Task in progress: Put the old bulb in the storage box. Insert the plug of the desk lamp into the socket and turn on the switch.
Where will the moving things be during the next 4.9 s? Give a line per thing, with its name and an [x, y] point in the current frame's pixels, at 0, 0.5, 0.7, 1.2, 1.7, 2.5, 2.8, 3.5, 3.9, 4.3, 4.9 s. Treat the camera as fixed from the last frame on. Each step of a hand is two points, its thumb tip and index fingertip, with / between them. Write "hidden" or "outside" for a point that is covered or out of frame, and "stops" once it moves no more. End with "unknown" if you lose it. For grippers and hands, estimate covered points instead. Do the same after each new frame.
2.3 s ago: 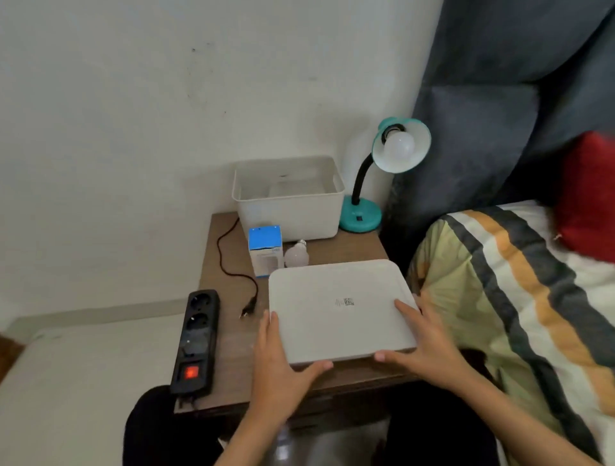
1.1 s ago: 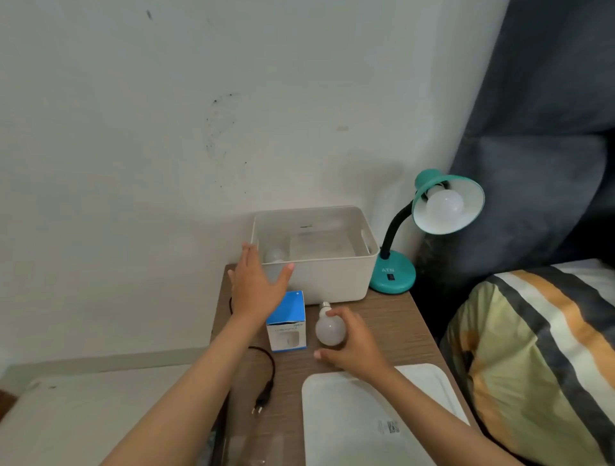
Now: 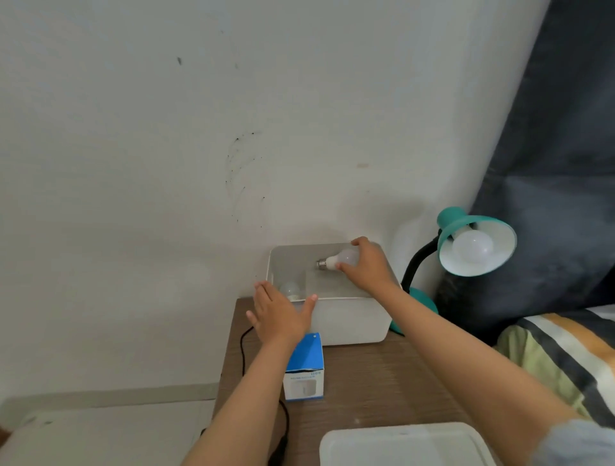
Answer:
white storage box lid: [406, 450] [406, 450] outside [402, 442] [339, 272] [329, 270] stops
old white light bulb: [343, 258] [348, 276] [348, 276] [348, 276] hidden hidden hidden hidden hidden hidden hidden
black lamp plug: [279, 453] [279, 453] [279, 453] [279, 453] [279, 453] [279, 453] [279, 453] [278, 458] outside [234, 450] [212, 450]
left hand: [313, 292]/[259, 278] [355, 411]/[309, 371] outside outside/[344, 465] [315, 295]/[291, 295] [308, 283]/[283, 278] [307, 274]/[276, 262] outside outside stops
right hand: [338, 263]/[353, 243] [402, 417]/[412, 376] outside/[467, 453] outside/[486, 455] [378, 293]/[386, 275] [358, 278]/[365, 265] [361, 280]/[368, 268] [280, 454]/[276, 432] [274, 457]/[274, 446] [226, 449]/[234, 431] [204, 453]/[211, 441]

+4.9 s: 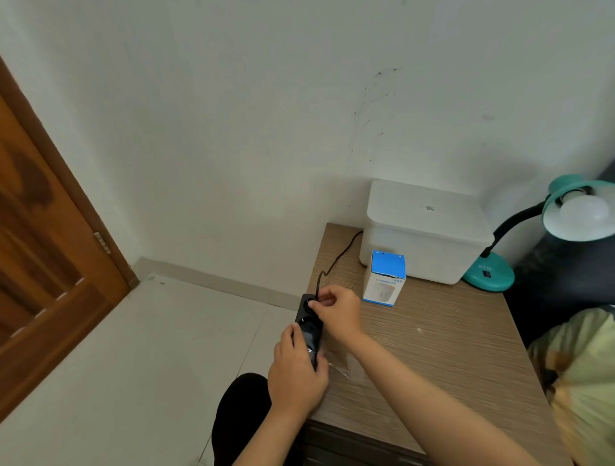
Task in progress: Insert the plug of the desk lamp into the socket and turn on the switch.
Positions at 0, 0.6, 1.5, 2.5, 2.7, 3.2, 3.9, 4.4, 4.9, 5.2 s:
left hand: [322, 349]/[297, 319] [323, 350]/[297, 319] [322, 349]/[296, 318] [389, 358]/[368, 322] [449, 352]/[436, 326] [474, 323]/[465, 296] stops
right hand: [310, 303]/[314, 297] [314, 301]/[314, 302] [313, 303]/[315, 306] [411, 341]/[410, 337] [472, 323]/[470, 317] [482, 283]/[493, 269] [482, 282]/[488, 270] stops

